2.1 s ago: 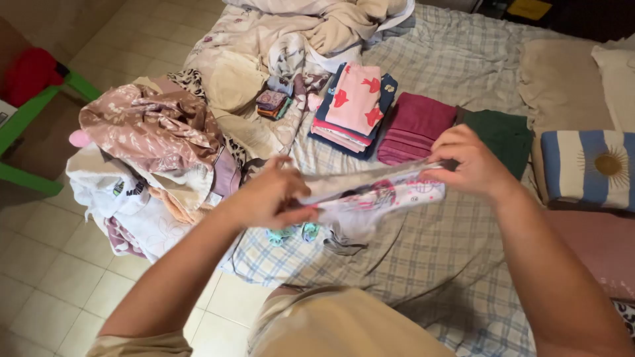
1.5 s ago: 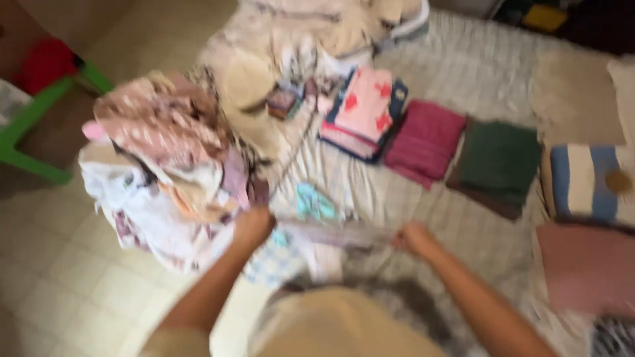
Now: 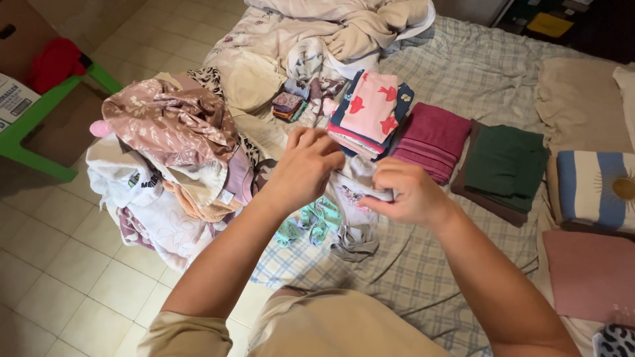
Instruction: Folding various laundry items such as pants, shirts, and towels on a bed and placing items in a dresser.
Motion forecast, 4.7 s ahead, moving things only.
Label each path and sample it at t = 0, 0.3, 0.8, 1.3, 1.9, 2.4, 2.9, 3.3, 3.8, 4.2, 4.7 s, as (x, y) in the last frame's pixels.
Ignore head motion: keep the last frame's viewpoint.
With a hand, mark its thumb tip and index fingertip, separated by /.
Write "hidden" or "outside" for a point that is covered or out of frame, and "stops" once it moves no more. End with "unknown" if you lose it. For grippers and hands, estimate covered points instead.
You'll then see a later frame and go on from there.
white cartoon-print underwear: (355, 193) (356, 207) (362, 197) (327, 174) (287, 134) (295, 100) (281, 92) (287, 102) hidden hidden hidden
pair of mint-green patterned socks: (322, 213) (322, 213) (322, 213) (322, 213) (322, 213) (322, 213) (322, 213) (322, 213) (314, 210) (318, 213) (357, 199)
left hand: (329, 171)/(337, 167) (361, 168)/(367, 149) (370, 183)/(378, 161) (321, 166)/(316, 154) (281, 128)/(267, 114) (279, 166)/(270, 158) (278, 177)/(269, 172) (277, 181)/(270, 177) (289, 225)/(285, 221) (308, 217)/(302, 216) (321, 188)/(319, 183)
right hand: (363, 205)/(386, 194) (373, 215)/(403, 205) (378, 192)/(368, 162) (339, 172)/(336, 157) (299, 137)/(299, 129) (295, 104)/(296, 103) (288, 95)/(294, 78) (279, 114)/(283, 100) (315, 207)/(322, 191) (327, 213)/(329, 206) (373, 194)/(378, 190)

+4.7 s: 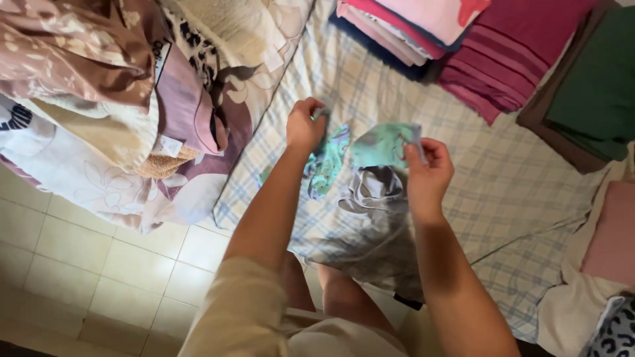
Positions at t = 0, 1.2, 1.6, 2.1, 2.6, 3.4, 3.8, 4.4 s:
pair of mint-green patterned socks: (377, 145) (340, 205) (327, 183) (329, 150) outside stops
pair of mint-green patterned socks: (323, 169) (323, 169) (323, 169) (323, 169) (321, 170) (318, 156) (315, 168) (327, 164)
left hand: (320, 116)/(317, 106) (318, 185)/(330, 189) (325, 176)/(318, 175) (282, 153)/(282, 151) (287, 185)/(282, 185) (305, 172)/(299, 168) (302, 154)/(312, 147) (318, 150)/(323, 160)
right hand: (407, 147)/(416, 139) (352, 204)/(344, 212) (334, 196)/(329, 176) (346, 128)/(340, 127) (339, 148)/(350, 149) (332, 160)/(327, 144) (332, 168)/(323, 175) (333, 131)/(327, 141)

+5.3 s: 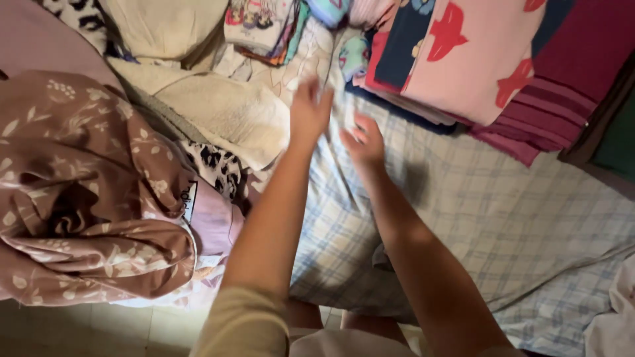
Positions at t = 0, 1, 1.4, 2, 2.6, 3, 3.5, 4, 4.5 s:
small grey garment: hidden (266, 239) hidden hidden (281, 197) stops
dusty-pink floral pillowcase: (89, 193) outside outside (612, 334) outside outside outside outside outside
left hand: (330, 89)/(315, 78) (74, 285)/(47, 275) unknown
right hand: (342, 132)/(356, 115) (218, 240)/(234, 177) outside outside unknown

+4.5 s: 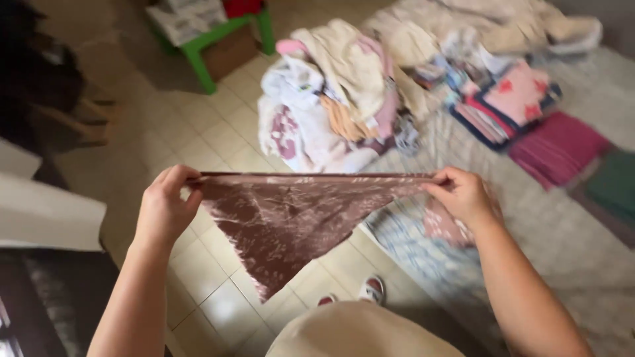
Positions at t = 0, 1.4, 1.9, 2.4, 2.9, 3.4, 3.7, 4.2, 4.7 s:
dusty-pink floral pillowcase: (293, 218) (602, 244) (549, 244) (563, 239) stops
dusty-pink floral pillowcase: (449, 220) (449, 220) (449, 220) (447, 203) (454, 198) (427, 196) (479, 200) (349, 244) (326, 255)
left hand: (197, 190)/(196, 179) (498, 240)/(502, 235) (489, 235)/(482, 230) (435, 211)/(437, 199) (487, 228)/(455, 186) (425, 186)/(419, 165) (305, 210)/(319, 215) (371, 213)/(363, 200) (313, 205)/(294, 200)
right hand: (427, 188)/(433, 184) outside outside (503, 270)/(502, 266) (464, 224)/(462, 212) (447, 198)/(441, 192) (570, 174)/(546, 154) (376, 245)/(376, 223) (367, 251)/(361, 239)

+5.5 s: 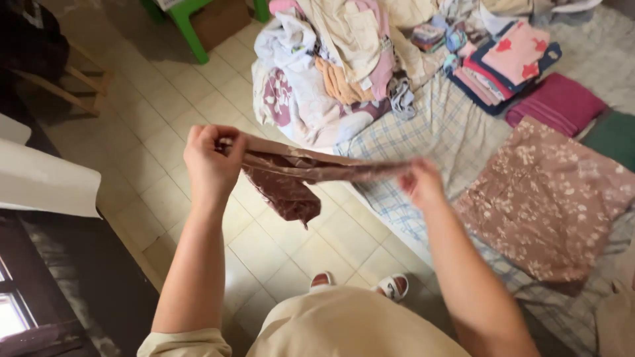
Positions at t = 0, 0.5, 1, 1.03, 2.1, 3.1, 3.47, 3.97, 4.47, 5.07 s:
dusty-pink floral pillowcase: (298, 177) (330, 191) (314, 179) (313, 177) (362, 224) (345, 163) (334, 191) (385, 208) outside (539, 194)
left hand: (235, 135)/(231, 132) (229, 169)/(224, 170) (205, 148)/(206, 146) (202, 143)/(203, 141) (389, 181)/(378, 164) (239, 139)/(239, 134) (249, 185)/(242, 186) (360, 106)/(356, 106) (600, 53)/(597, 38) (473, 187)/(471, 182)
right hand: (414, 164)/(412, 160) (426, 147)/(428, 143) (432, 145)/(440, 146) (435, 139)/(442, 138) (385, 163)/(387, 161) (509, 120)/(506, 118) (420, 209)/(419, 210) (525, 229)/(518, 221) outside (569, 261)/(575, 256)

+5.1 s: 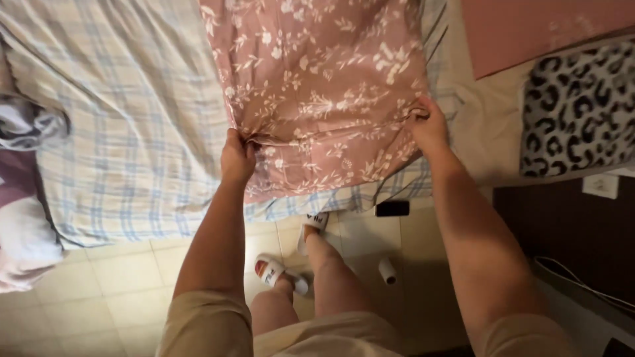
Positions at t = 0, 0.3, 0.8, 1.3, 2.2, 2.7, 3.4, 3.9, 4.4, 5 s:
dusty-pink floral pillowcase: (332, 171) (332, 171) hidden hidden (342, 210) outside outside outside hidden outside
dusty-pink floral pillowcase: (322, 64) (325, 106) (331, 150) (329, 158) (345, 161) (332, 192) outside outside hidden (274, 250)
left hand: (248, 140)/(240, 137) (260, 195)/(260, 190) (254, 228)/(249, 230) (264, 232)/(260, 231) (272, 246)/(272, 248) (212, 294)/(219, 284) unknown
right hand: (411, 115)/(414, 99) (432, 167)/(423, 161) (434, 202)/(433, 197) (421, 204)/(420, 203) (445, 217)/(445, 215) (467, 252)/(461, 242) unknown

